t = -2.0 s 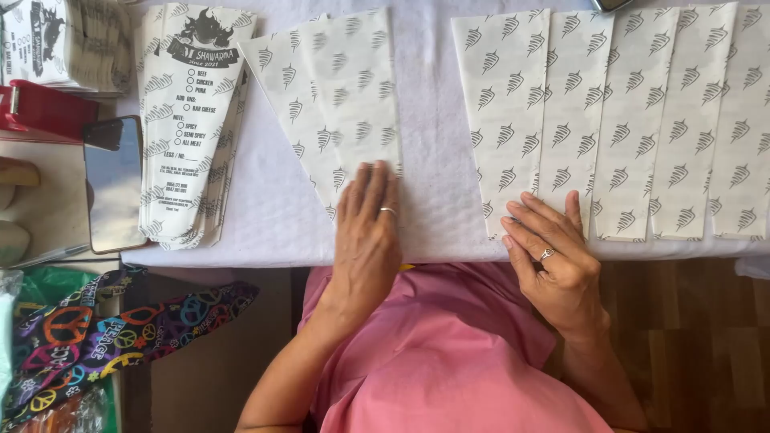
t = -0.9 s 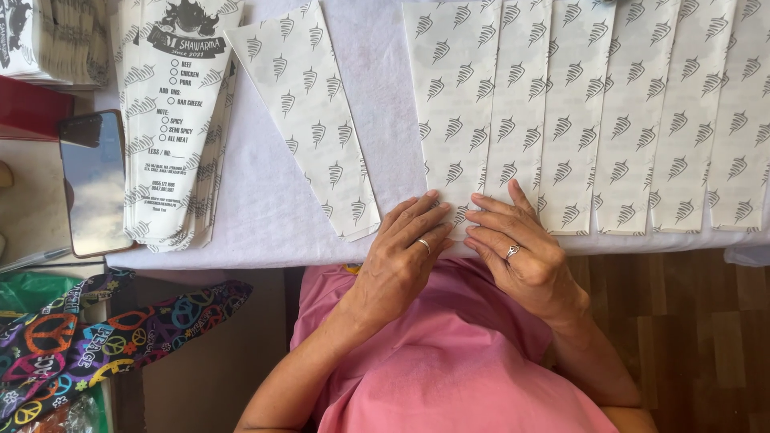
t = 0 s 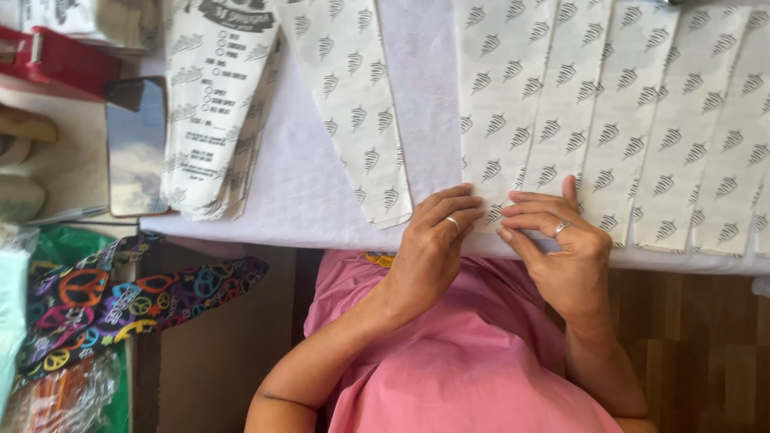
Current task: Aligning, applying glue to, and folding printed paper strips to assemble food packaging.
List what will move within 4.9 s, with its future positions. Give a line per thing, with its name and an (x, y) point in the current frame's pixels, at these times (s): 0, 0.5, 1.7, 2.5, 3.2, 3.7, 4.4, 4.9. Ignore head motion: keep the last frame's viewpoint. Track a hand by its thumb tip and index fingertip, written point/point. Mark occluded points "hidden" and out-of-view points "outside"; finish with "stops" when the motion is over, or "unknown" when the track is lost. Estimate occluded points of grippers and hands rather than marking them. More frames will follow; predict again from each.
white patterned paper sleeve: (353, 102) (380, 96) (429, 95) (435, 94) (447, 101) stops
white patterned paper sleeve: hidden hidden hidden hidden (217, 46) (379, 92) (367, 95) (367, 93)
left hand: (474, 220)/(483, 214) (414, 202)/(421, 164) (428, 219)/(426, 215) (406, 220)/(423, 198) (209, 152)/(208, 115) (350, 169)/(355, 127) (373, 184)/(351, 154) (364, 223)/(368, 209)
right hand: (499, 226)/(504, 224) (501, 228)/(488, 207) (436, 217)/(442, 216) (436, 213)/(434, 210) (438, 219)/(431, 213) (439, 218)/(430, 211) (438, 216)/(426, 206) (372, 222)/(377, 215)

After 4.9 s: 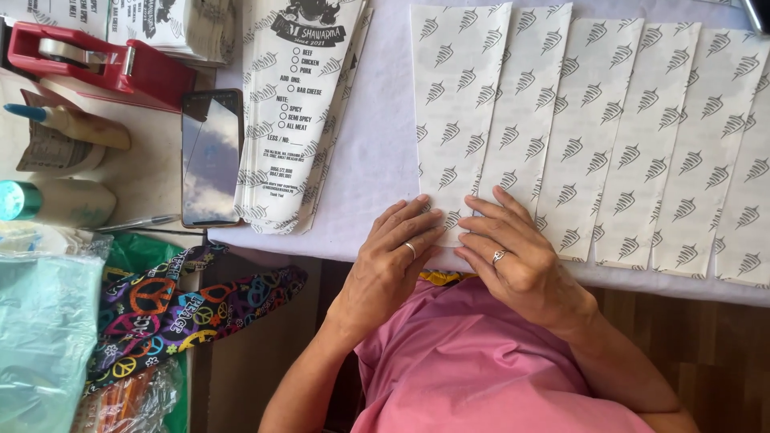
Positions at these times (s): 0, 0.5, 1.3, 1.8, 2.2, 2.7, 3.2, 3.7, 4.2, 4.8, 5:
white patterned paper sleeve: (455, 118) (458, 118) (469, 125) stops
white patterned paper sleeve: (295, 111) (295, 111) (301, 96) (389, 118) (414, 111) (412, 124) (414, 116) (418, 112) (406, 114) (382, 112) (382, 112)
left hand: (441, 247)/(445, 233) (447, 231)/(446, 223) (303, 167)/(294, 143) (345, 183)/(351, 145) (402, 190)/(384, 158) (376, 245)/(377, 227) (377, 236)/(374, 228) (385, 229)/(379, 220) (371, 231)/(388, 220) (591, 222)/(635, 206) outside
right hand: (452, 247)/(458, 240) (455, 234)/(467, 235) (460, 238)/(460, 236) (462, 239)/(462, 236) (461, 239)/(459, 237) (414, 254)/(416, 247) (395, 237)/(396, 239) (396, 232)/(403, 231) (407, 244)/(409, 245) outside outside

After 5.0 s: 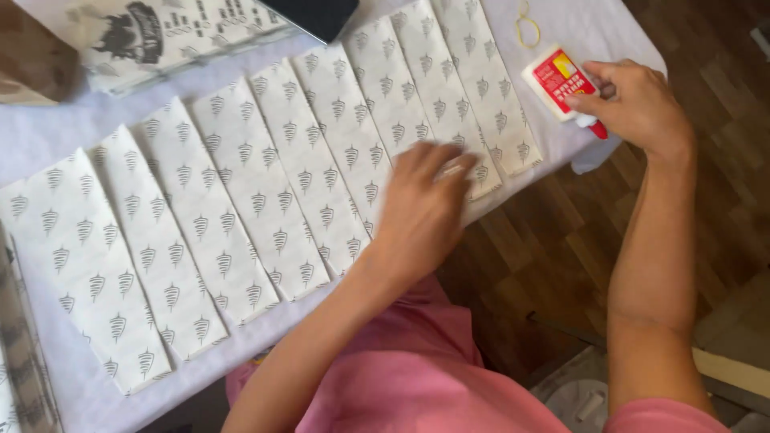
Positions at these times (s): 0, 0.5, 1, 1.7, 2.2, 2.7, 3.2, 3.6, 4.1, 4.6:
white glue bottle with red nozzle: (562, 87) (665, 142) (602, 157) (626, 148) (639, 154) (632, 159) (614, 155) (601, 160) (647, 158) (616, 167)
left hand: (470, 177)/(478, 158) (485, 163)/(503, 167) (516, 186)/(506, 156) (511, 192)/(509, 155) (533, 185)/(511, 157) (519, 171)/(512, 151) (485, 162)/(512, 150) (488, 170)/(505, 161) (480, 165)/(505, 153) (467, 179)/(467, 179)
right hand: (569, 103)/(587, 65) (633, 158)/(672, 139) (575, 165)/(619, 148) (597, 151)/(645, 144) (611, 158)/(650, 155) (604, 166)/(643, 161) (588, 159)/(632, 146) (572, 167)/(612, 162) (622, 163)/(662, 155) (591, 177)/(623, 167)

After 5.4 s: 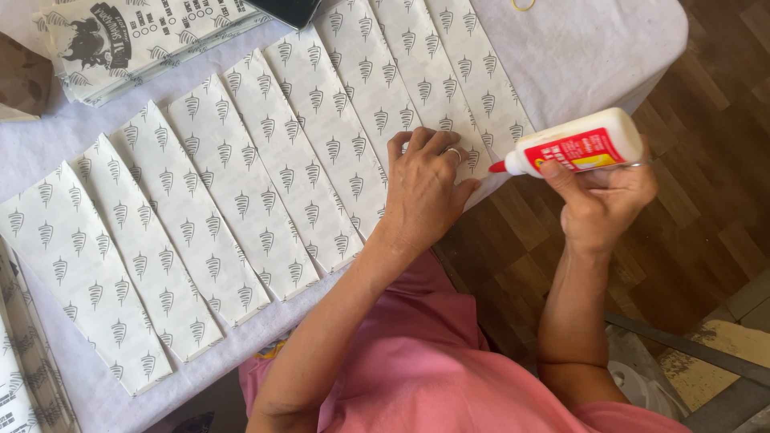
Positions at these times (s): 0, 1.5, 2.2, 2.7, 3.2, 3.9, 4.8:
white glue bottle with red nozzle: (573, 148) (527, 167) (529, 171) (528, 164) (494, 180) (457, 195) (467, 196)
left hand: (476, 184)/(462, 161) (434, 215)/(423, 189) (432, 208)/(423, 185) (401, 196)/(423, 184) (376, 215)/(375, 223) (395, 253)/(371, 235) (359, 232)/(377, 225)
right hand: (545, 158)/(584, 149) (504, 184)/(540, 167) (505, 185)/(537, 176) (506, 177)/(531, 167) (476, 195)/(499, 175) (441, 210)/(469, 182) (450, 210)/(476, 185)

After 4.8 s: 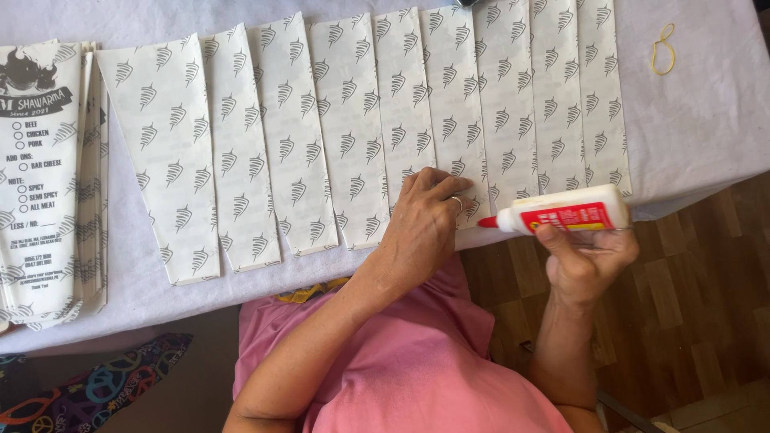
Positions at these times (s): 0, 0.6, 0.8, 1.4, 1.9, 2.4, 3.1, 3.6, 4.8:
white glue bottle with red nozzle: (563, 214) (542, 209) (515, 210) (533, 212) (489, 216) (505, 209) (432, 219) (434, 222) (411, 218)
left hand: (448, 210)/(465, 210) (425, 224)/(409, 234) (420, 247)/(414, 227) (420, 247)/(421, 221) (413, 224)/(424, 223) (355, 217)/(368, 221) (370, 263)/(366, 230) (360, 233)/(372, 228) (314, 267)/(309, 243)
right hand: (542, 221)/(574, 207) (522, 222)/(553, 198) (497, 224)/(530, 203) (511, 232)/(557, 205) (469, 240)/(512, 210) (486, 222)/(514, 200) (423, 242)/(455, 207) (418, 238)/(454, 214) (405, 242)/(436, 205)

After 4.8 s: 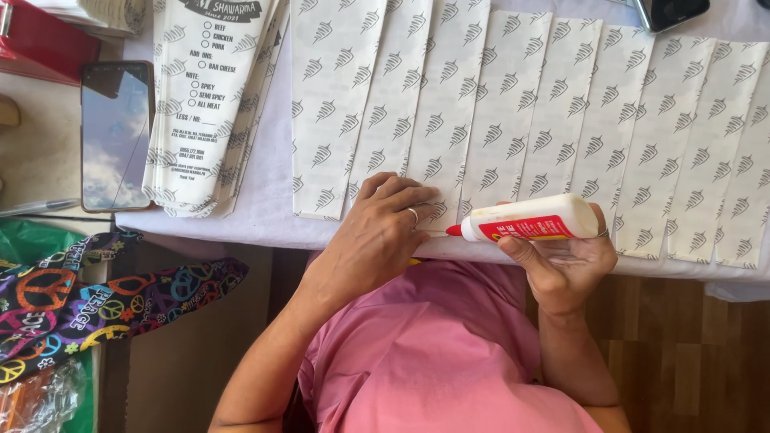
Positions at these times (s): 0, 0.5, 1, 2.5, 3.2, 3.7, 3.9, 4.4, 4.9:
white glue bottle with red nozzle: (528, 221) (493, 216) (506, 219) (422, 199) (422, 198) (457, 187) (398, 187) (341, 187) (391, 189)
left hand: (426, 239)/(432, 214) (423, 243)/(429, 215) (428, 212)/(437, 212) (364, 236)/(364, 205) (355, 206)/(365, 200) (311, 191)/(311, 181) (312, 213)/(310, 192) (285, 238)/(305, 198) (302, 222)/(311, 192)
right hand: (512, 242)/(560, 216) (484, 239)/(522, 210) (485, 231)/(527, 218) (408, 222)/(444, 190) (409, 221)/(446, 188) (435, 201)/(476, 172) (381, 212)/(418, 177) (331, 215)/(358, 175) (378, 215)/(412, 180)

